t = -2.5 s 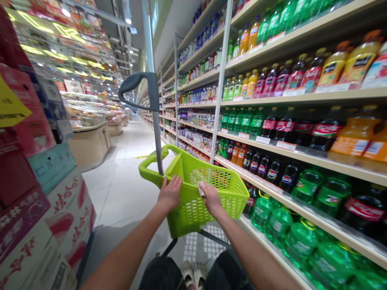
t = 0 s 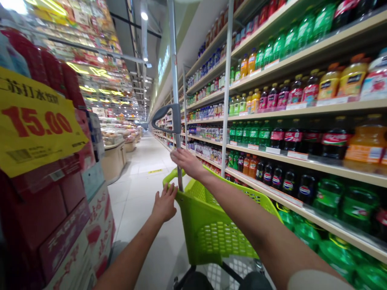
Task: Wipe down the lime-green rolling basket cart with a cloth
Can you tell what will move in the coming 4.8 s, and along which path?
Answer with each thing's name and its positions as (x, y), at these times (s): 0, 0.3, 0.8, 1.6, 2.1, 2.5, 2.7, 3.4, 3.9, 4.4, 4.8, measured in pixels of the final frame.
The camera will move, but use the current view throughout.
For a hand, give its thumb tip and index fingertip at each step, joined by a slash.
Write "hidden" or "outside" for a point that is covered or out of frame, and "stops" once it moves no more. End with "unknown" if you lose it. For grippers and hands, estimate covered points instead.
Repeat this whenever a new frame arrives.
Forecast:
lime-green rolling basket cart: (218, 214) (221, 214) (220, 215) (214, 205) (213, 204) (212, 203) (211, 199) stops
small white cloth: (175, 155) (179, 191) (212, 211) (210, 227) (221, 216) (235, 226) (232, 200) (247, 219) (256, 212) (267, 208) (259, 208)
left hand: (170, 208)/(177, 187) (169, 207)/(177, 187) (172, 203)/(179, 187) (191, 200)/(196, 192) (197, 204)/(201, 192) (210, 214)/(214, 202) (216, 215)/(220, 202) (220, 216)/(223, 203) (225, 217)/(228, 204) (227, 222)/(229, 205) (223, 217)/(224, 200)
right hand: (180, 166)/(171, 163) (183, 197)/(175, 192) (218, 225)/(208, 214) (209, 228)/(203, 223) (227, 226)/(218, 218) (241, 232)/(229, 222) (241, 218)/(230, 207) (253, 230)/(242, 219) (262, 223)/(254, 211) (272, 224)/(264, 209) (265, 224)/(257, 209)

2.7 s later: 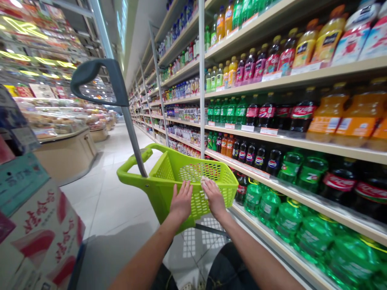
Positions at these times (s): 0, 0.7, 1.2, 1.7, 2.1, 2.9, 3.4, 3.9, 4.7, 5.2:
small white cloth: (204, 183) (219, 199) (228, 190) (238, 186) (231, 187) (205, 187) (197, 186) (190, 195) (145, 181) (141, 163)
left hand: (185, 200)/(191, 187) (190, 201)/(195, 187) (196, 201)/(200, 188) (198, 206)/(200, 188) (193, 201)/(196, 184) (185, 201)/(188, 185) (172, 198)/(176, 182) (162, 198)/(167, 182) (129, 199)/(139, 178) (123, 189)/(136, 173)
right hand: (212, 199)/(202, 190) (224, 207)/(214, 199) (233, 200)/(226, 190) (242, 199)/(235, 187) (235, 201)/(229, 188) (213, 201)/(203, 192) (203, 197)/(194, 190) (189, 205)/(180, 200) (151, 194)/(144, 189) (141, 180)/(131, 177)

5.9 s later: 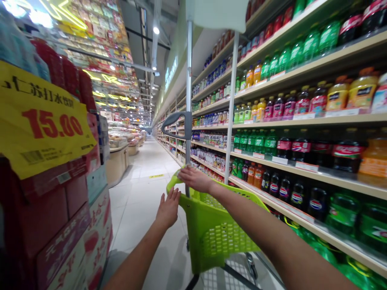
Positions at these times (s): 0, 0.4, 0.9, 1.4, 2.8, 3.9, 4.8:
small white cloth: (180, 173) (188, 187) (216, 200) (201, 203) (268, 218) (237, 211) (194, 201)
left hand: (170, 209)/(180, 192) (171, 208)/(181, 192) (191, 210)/(197, 195) (194, 208)/(199, 199) (199, 217)/(202, 199) (202, 219)/(204, 201) (181, 212)/(183, 191)
right hand: (186, 177)/(177, 174) (195, 190)/(187, 184) (217, 195)/(212, 194) (201, 207)/(199, 196) (264, 218)/(258, 213) (237, 215)/(229, 206) (199, 207)/(194, 197)

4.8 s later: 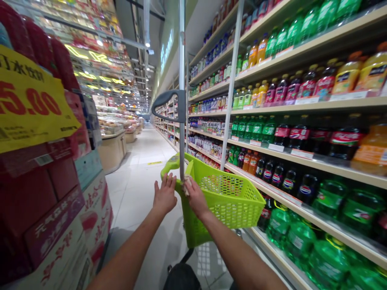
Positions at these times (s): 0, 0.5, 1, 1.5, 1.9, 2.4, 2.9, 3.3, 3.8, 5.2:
small white cloth: (186, 185) (189, 187) (206, 193) (222, 206) (232, 210) (233, 210) (234, 210) (250, 203) (261, 212) (201, 199)
left hand: (172, 195)/(176, 176) (174, 196)/(178, 177) (175, 196)/(178, 176) (198, 204)/(202, 186) (208, 205)/(212, 192) (228, 215)/(229, 215) (234, 210)/(235, 212) (220, 203)/(219, 193) (205, 204)/(206, 187) (176, 203)/(181, 188)
right hand: (191, 191)/(186, 182) (189, 199)/(183, 191) (209, 208)/(202, 200) (228, 219)/(220, 211) (235, 221)/(227, 213) (243, 215)/(237, 207) (236, 216)/(232, 206) (251, 212)/(244, 204) (261, 217)/(255, 208) (202, 204)/(196, 198)

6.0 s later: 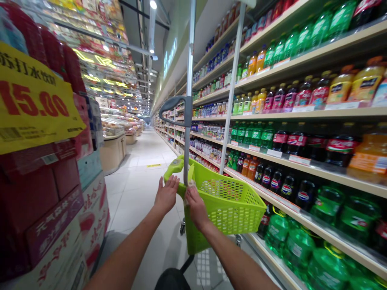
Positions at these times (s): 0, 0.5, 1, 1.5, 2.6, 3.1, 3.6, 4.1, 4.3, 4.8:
lime-green rolling basket cart: (212, 203) (211, 203) (209, 205) (209, 204) (191, 192) (185, 192) (182, 192) (181, 194) (179, 194) (183, 197)
small white cloth: (190, 190) (185, 190) (179, 136) (180, 173) (199, 184) (200, 180) (217, 179) (198, 175) (200, 184) (200, 183)
left hand: (173, 191)/(181, 180) (174, 187)/(177, 179) (174, 189)/(176, 183) (175, 188)/(175, 183) (187, 198)/(185, 181) (184, 194)/(187, 176) (178, 191)/(180, 176) (197, 176)/(197, 171) (196, 185)/(196, 180) (196, 186)/(196, 175)
right hand: (186, 201)/(181, 193) (185, 192)/(179, 184) (182, 147)/(174, 142) (186, 181)/(179, 178) (200, 187)/(191, 180) (203, 186)/(194, 178) (219, 182)/(212, 176) (195, 183)/(197, 167) (207, 187)/(204, 175) (209, 189)/(205, 181)

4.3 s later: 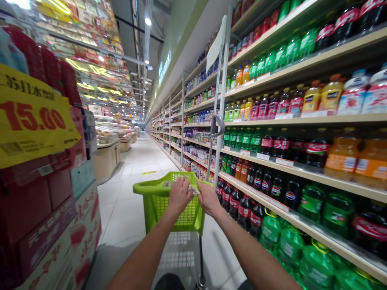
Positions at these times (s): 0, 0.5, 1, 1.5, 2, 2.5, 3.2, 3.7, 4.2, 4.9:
lime-green rolling basket cart: (173, 201) (177, 203) (187, 202) (193, 203) (195, 206) (195, 206) (194, 205) (196, 206) (200, 206) (200, 206)
small white cloth: (192, 190) (193, 188) (175, 187) (187, 190) (211, 194) (213, 192) (202, 188) (192, 188) (189, 188) (210, 189)
left hand: (189, 190)/(189, 186) (188, 192)/(189, 182) (169, 187)/(173, 180) (181, 191)/(186, 182) (205, 194)/(210, 186) (207, 197)/(214, 190) (200, 192)/(204, 184) (194, 192)/(198, 183) (191, 191)/(196, 183) (203, 197)/(211, 188)
right hand: (199, 193)/(197, 181) (201, 194)/(198, 186) (210, 196)/(205, 188) (222, 195)/(216, 191) (226, 197)/(220, 193) (224, 197)/(217, 192) (234, 188)/(232, 180) (238, 190)/(236, 182) (230, 192)/(225, 190) (224, 197)/(219, 193)

